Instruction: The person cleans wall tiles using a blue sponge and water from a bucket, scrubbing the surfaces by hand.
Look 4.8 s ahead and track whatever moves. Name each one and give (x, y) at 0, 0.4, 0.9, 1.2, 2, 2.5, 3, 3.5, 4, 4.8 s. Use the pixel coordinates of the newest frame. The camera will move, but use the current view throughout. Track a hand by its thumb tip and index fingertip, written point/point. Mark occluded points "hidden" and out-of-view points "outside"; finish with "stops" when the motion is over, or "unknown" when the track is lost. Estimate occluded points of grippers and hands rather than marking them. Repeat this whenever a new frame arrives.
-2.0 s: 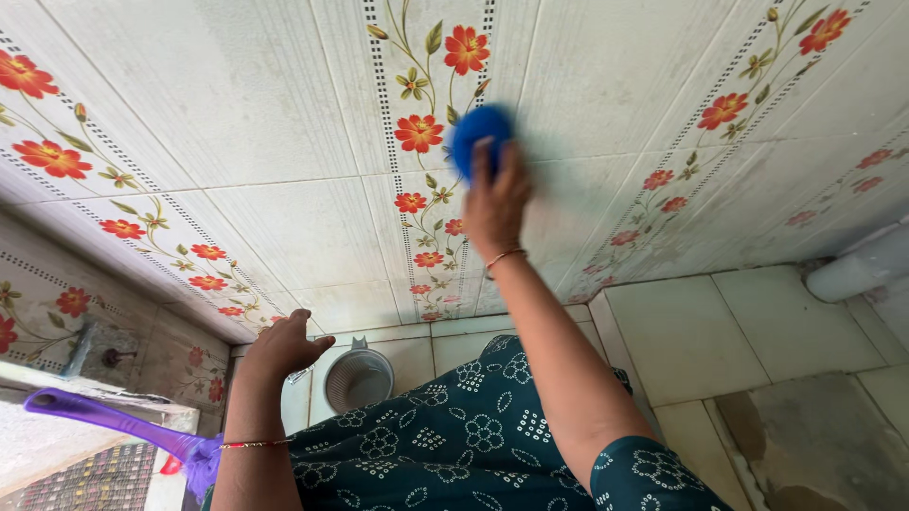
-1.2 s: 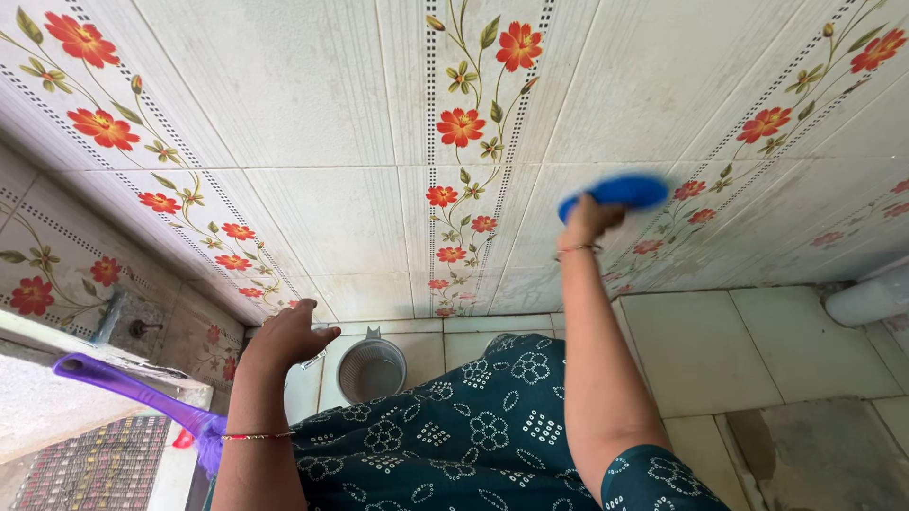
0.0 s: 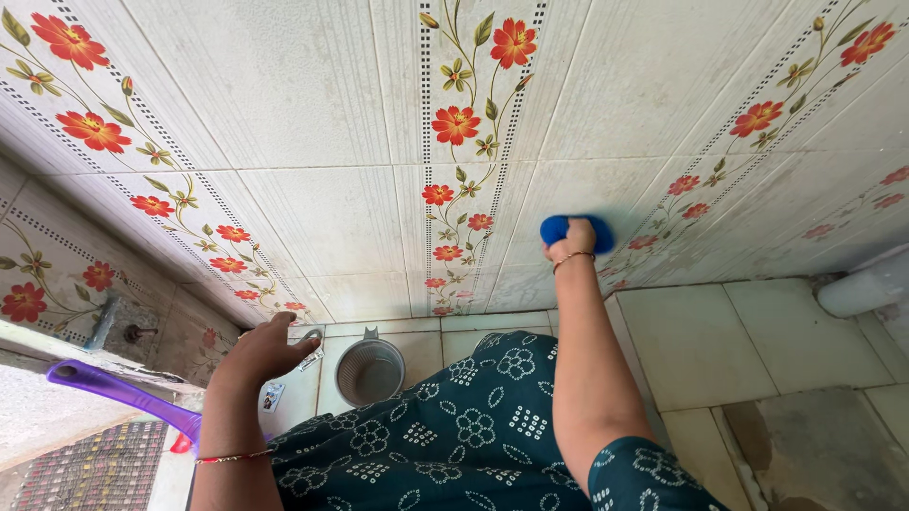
blue scrubbing sponge: (577, 234) (516, 132) (653, 159) (634, 212) (373, 104) (492, 87) (567, 88) (466, 120) (570, 101) (373, 106)
left hand: (318, 341)/(291, 317) (324, 341)/(297, 313) (338, 339)/(312, 310) (336, 336)/(310, 307) (324, 338)/(297, 311) (318, 345)/(291, 317) (319, 343)/(293, 318) (327, 339)/(302, 313) (298, 268)/(236, 230) (302, 263)/(230, 230)
right hand: (576, 207)/(584, 207) (502, 179)/(523, 129) (613, 168)/(674, 156) (620, 195)/(652, 198) (398, 138)/(382, 99) (475, 142)/(489, 90) (541, 141)/(574, 94) (472, 166)/(460, 124) (541, 143)/(579, 103) (409, 145)/(375, 106)

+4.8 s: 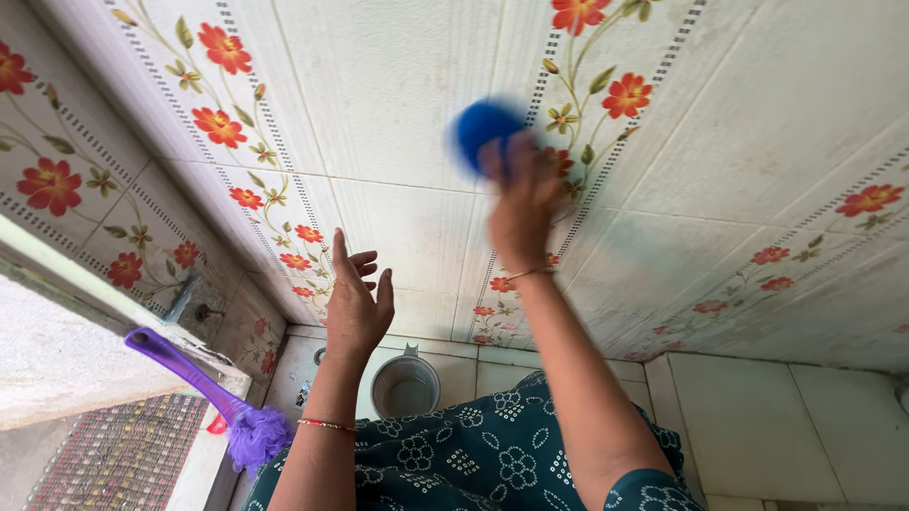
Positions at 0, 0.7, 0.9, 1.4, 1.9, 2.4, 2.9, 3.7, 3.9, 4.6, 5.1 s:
blue scrubbing sponge: (489, 139) (373, 199) (511, 99) (369, 230) (547, 134) (433, 174) (466, 178) (552, 166) (528, 165) (464, 169) (471, 123)
left hand: (388, 275)/(334, 231) (404, 271)/(375, 229) (393, 271)/(362, 230) (403, 268)/(372, 229) (405, 268)/(381, 229) (412, 267)/(388, 226) (489, 361)/(493, 339) (497, 253)/(503, 233) (501, 229)/(517, 196) (488, 216)/(476, 180) (476, 189)/(466, 140)
right hand: (512, 180)/(492, 140) (406, 220)/(372, 202) (515, 151)/(510, 104) (386, 252)/(365, 234) (530, 174)/(543, 138) (466, 197)/(433, 175) (497, 207)/(466, 179) (539, 204)/(567, 166) (520, 202)/(543, 179) (498, 222)/(493, 187) (487, 186)/(502, 137)

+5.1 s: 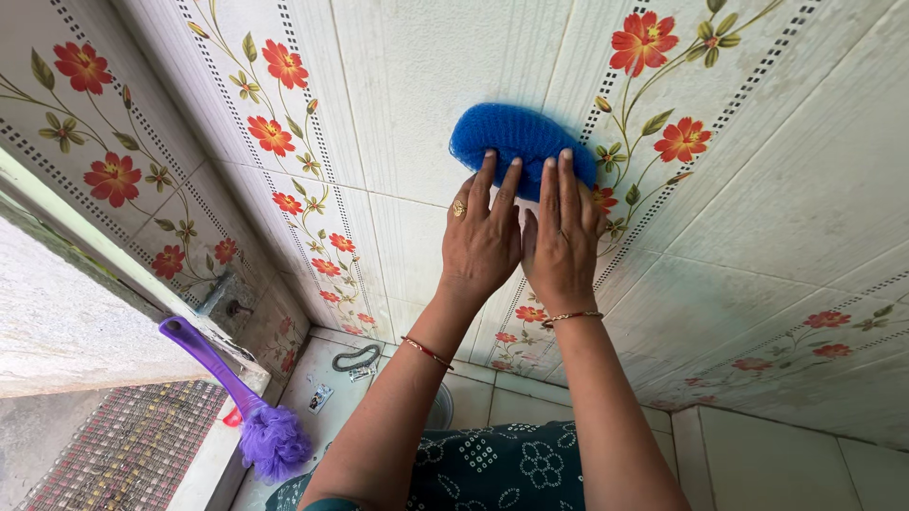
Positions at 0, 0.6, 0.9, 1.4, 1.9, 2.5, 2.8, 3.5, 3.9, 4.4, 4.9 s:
blue scrubbing sponge: (521, 150) (487, 162) (455, 209) (477, 179) (448, 249) (434, 269) (462, 207) (444, 238) (438, 229) (499, 200) (506, 282)
left hand: (517, 215)/(514, 166) (483, 233)/(485, 180) (462, 251)/(455, 213) (465, 245)/(462, 191) (454, 266)/(442, 256) (437, 283)/(422, 273) (457, 250)/(444, 215) (457, 256)/(435, 246) (450, 276)/(433, 241) (485, 253)/(482, 217) (501, 316)/(500, 297)
right hand: (529, 213)/(551, 167) (500, 231)/(506, 188) (477, 262)/(469, 229) (492, 246)/(497, 198) (461, 302)/(452, 254) (452, 319)/(442, 275) (475, 259)/(481, 209) (468, 286)/(451, 241) (469, 282)/(450, 245) (508, 259)/(510, 209) (516, 318)/(517, 284)

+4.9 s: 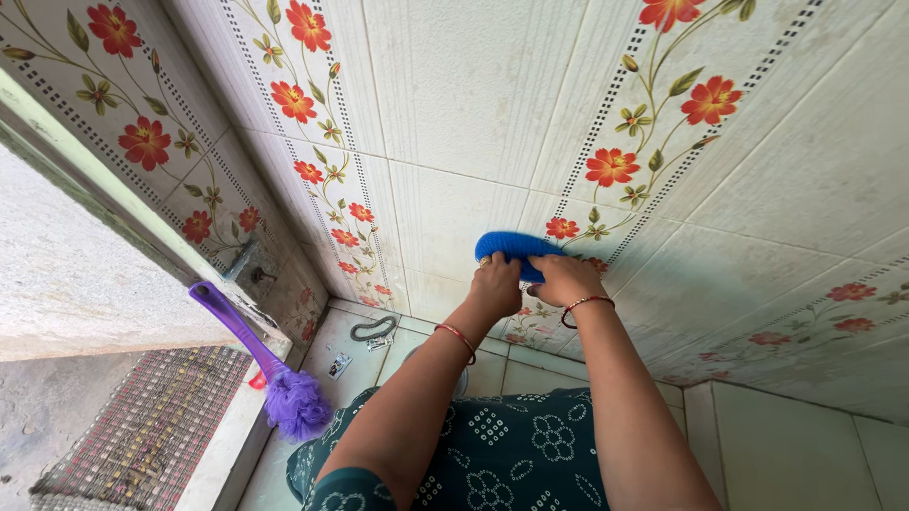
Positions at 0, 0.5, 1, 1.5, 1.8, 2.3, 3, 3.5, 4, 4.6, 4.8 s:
blue scrubbing sponge: (520, 254) (601, 197) (622, 179) (555, 267) (596, 166) (506, 246) (472, 224) (486, 152) (428, 248) (414, 240) (410, 240)
left hand: (514, 288)/(513, 269) (569, 239)/(585, 213) (576, 227)/(590, 191) (538, 296)/(544, 283) (547, 214)/(556, 179) (490, 270)/(480, 253) (457, 250)/(443, 232) (456, 210)/(437, 159) (428, 260)/(413, 251) (431, 253)/(404, 239) (430, 239)/(406, 237)
right hand: (529, 289)/(531, 256) (598, 251)/(615, 209) (617, 226)/(641, 185) (554, 301)/(566, 285) (599, 223)/(616, 179) (513, 292)/(509, 249) (486, 269)/(481, 228) (493, 213)/(505, 169) (450, 293)/(433, 254) (443, 283)/(422, 254) (435, 282)/(423, 242)

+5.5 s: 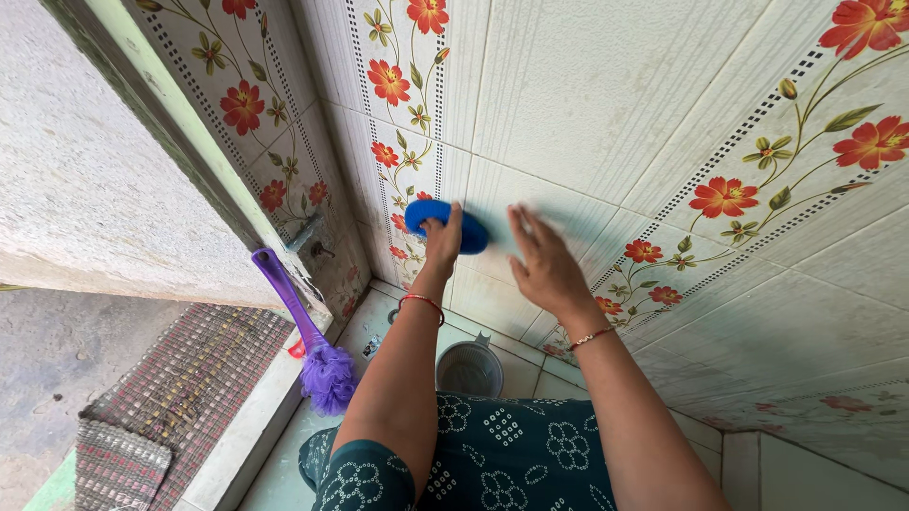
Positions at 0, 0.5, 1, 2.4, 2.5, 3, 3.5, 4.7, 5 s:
blue scrubbing sponge: (446, 226) (421, 152) (417, 116) (470, 185) (474, 232) (526, 183) (573, 166) (626, 166) (585, 185)
left hand: (456, 202)/(427, 207) (465, 162)/(412, 145) (454, 144)/(418, 120) (485, 166)/(453, 179) (454, 194)/(477, 215) (532, 167)/(532, 179) (562, 162)/(565, 163) (620, 205)/(611, 162) (593, 203)/(571, 181)
right hand: (509, 256)/(512, 205) (587, 229)/(614, 172) (579, 232)/(614, 179) (587, 237)/(603, 189) (587, 238)/(603, 189) (590, 239)/(601, 192) (591, 244)/(601, 197) (649, 212)/(666, 179) (587, 242)/(604, 203)

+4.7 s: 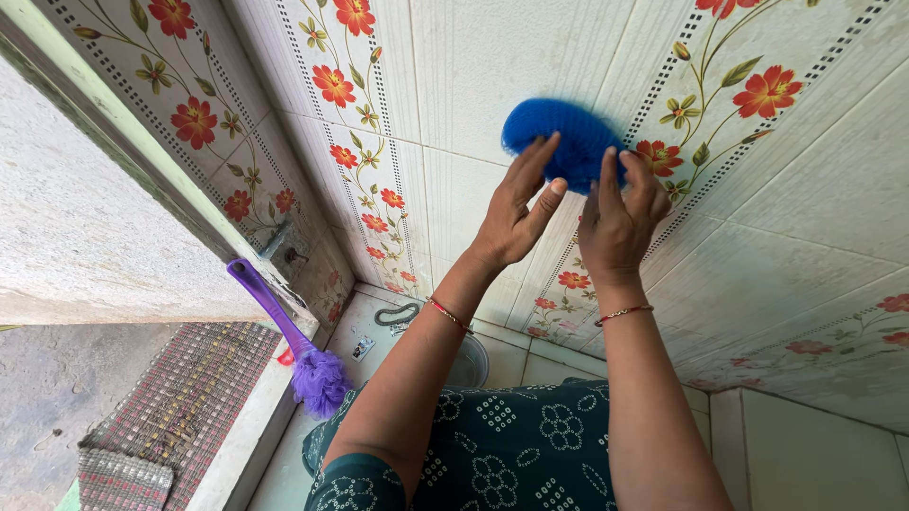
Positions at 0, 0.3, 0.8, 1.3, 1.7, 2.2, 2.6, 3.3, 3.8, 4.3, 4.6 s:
blue scrubbing sponge: (564, 145) (532, 168) (569, 153) (522, 192) (525, 224) (572, 190) (534, 255) (547, 248) (570, 201) (573, 174) (548, 197)
left hand: (558, 183)/(549, 142) (538, 184)/(519, 165) (560, 187)/(537, 146) (527, 186)/(520, 196) (521, 201)/(523, 223) (542, 175)/(551, 197) (525, 220)/(530, 250) (535, 216)/(545, 245) (553, 183)/(558, 216) (562, 181)/(552, 179) (559, 199)/(532, 205)
right hand: (593, 188)/(604, 154) (541, 223)/(552, 184) (593, 196)/(604, 155) (557, 215)/(550, 186) (551, 229)/(537, 215) (604, 214)/(589, 186) (564, 263)/(546, 248) (580, 253)/(562, 236) (602, 228)/(597, 203) (596, 215)/(607, 184) (568, 228)/(562, 199)

